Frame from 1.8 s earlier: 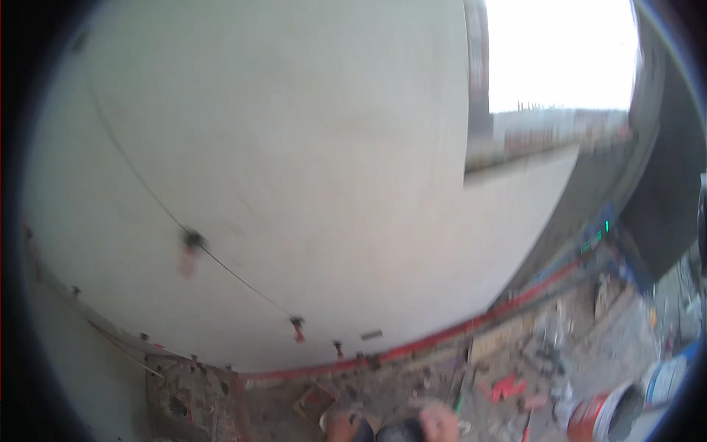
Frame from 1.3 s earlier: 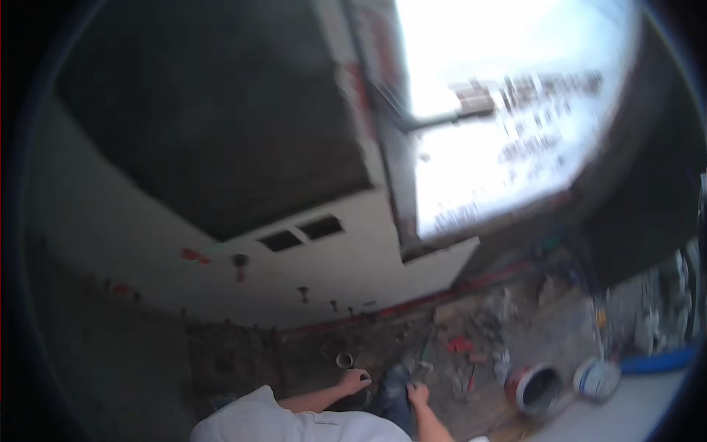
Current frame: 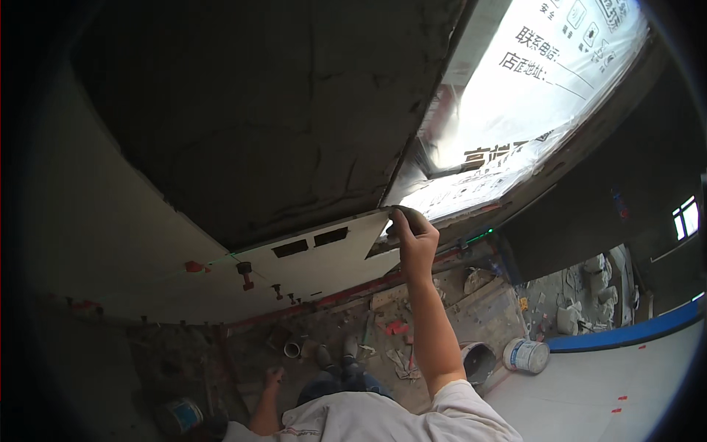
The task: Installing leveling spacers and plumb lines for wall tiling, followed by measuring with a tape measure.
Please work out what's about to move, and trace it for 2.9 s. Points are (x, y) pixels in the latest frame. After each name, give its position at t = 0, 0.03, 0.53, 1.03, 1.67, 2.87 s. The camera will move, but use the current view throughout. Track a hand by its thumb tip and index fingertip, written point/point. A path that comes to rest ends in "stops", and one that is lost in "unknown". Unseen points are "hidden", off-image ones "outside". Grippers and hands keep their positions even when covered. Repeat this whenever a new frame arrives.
left hand: (284, 363)/(282, 365) (281, 360)/(281, 362) (270, 366)/(270, 366) (279, 365)/(276, 364) (377, 354)/(370, 358) (445, 320)/(443, 326)
right hand: (401, 214)/(399, 210) (400, 213)/(398, 210) (398, 202)/(402, 199) (391, 380)/(395, 379) (442, 407)/(436, 413) (518, 226)/(519, 227)

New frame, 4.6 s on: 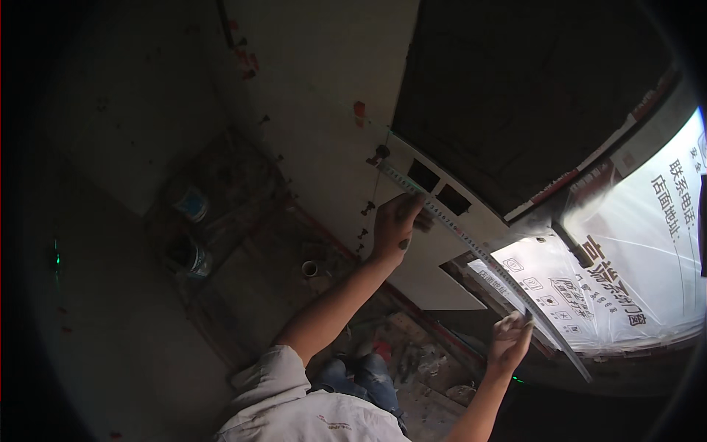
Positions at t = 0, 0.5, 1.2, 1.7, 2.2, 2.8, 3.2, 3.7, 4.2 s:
flexible steel measuring tape strip: (486, 257) (505, 222) (518, 223) (519, 233) stops
left hand: (421, 197)/(426, 207) (433, 155)/(434, 169) (414, 148)/(417, 153) (413, 150)/(413, 156) (497, 241)/(497, 233) (505, 228)/(504, 226) (502, 225)/(497, 221) (491, 231)/(507, 226) (487, 230)/(505, 225)
right hand: (529, 324)/(526, 304) (558, 275)/(549, 275) (548, 254)/(542, 252) (538, 253)/(538, 246) (536, 249)/(537, 241) stops

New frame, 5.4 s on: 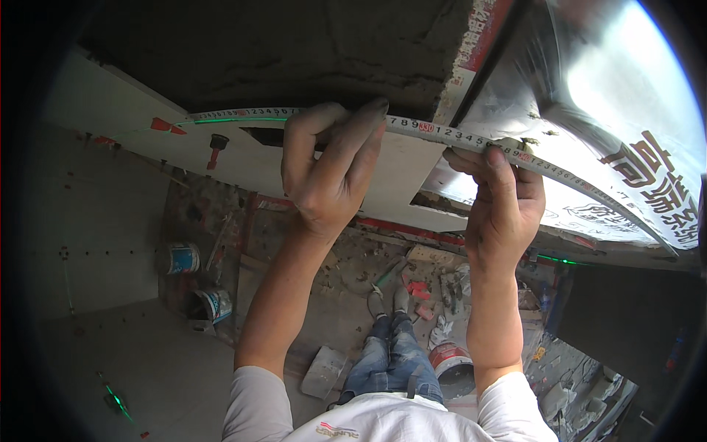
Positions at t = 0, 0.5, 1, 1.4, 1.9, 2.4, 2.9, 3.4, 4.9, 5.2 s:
flexible steel measuring tape strip: (475, 139) (461, 133) (453, 130) (478, 137) (481, 141) (481, 143) (479, 142) (488, 146) (480, 145) (480, 144)
left hand: (374, 124)/(379, 106) (368, 136)/(372, 113) (390, 134)/(389, 108) (395, 139)/(393, 108) (375, 131)/(379, 112) (382, 141)/(378, 119) (383, 143)/(381, 131) (384, 156)/(390, 141) (385, 149)/(382, 142) (386, 149)/(383, 140)
right hand: (499, 154)/(494, 140) (493, 154)/(492, 142) (510, 155)/(501, 144) (514, 158)/(511, 143) (501, 157)/(500, 139) (497, 157)/(493, 141) (495, 155)/(495, 136) (501, 158)/(500, 146) (495, 156)/(494, 142) (494, 157)/(493, 142)

